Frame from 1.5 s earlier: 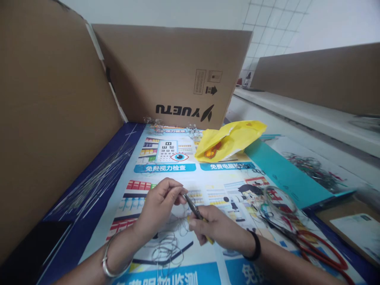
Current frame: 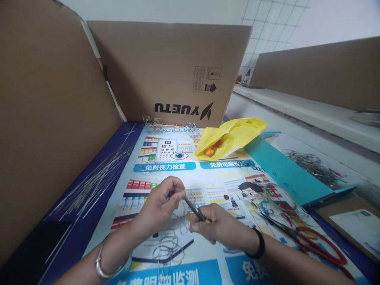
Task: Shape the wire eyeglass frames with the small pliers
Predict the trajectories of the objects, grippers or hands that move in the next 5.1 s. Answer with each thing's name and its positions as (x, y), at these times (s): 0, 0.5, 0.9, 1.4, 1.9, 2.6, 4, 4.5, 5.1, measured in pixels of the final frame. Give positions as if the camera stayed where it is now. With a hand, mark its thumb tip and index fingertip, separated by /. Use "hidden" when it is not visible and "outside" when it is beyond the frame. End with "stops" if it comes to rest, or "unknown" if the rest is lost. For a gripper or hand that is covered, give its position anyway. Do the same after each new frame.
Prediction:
left hand: (183, 192)/(182, 193) (186, 190)/(184, 191) (184, 190)/(183, 190) (184, 192)/(184, 192) (182, 195)/(184, 195) (185, 198)/(182, 197) (183, 194)/(182, 196) (177, 196)/(182, 199) (177, 199)/(180, 202)
right hand: (192, 227)/(196, 231) (194, 220)/(198, 226) (192, 217)/(199, 225) (191, 218)/(198, 226) (192, 225)/(196, 229) (194, 230)/(199, 234) (192, 222)/(194, 226) (192, 224)/(192, 232) (190, 235)/(190, 238)

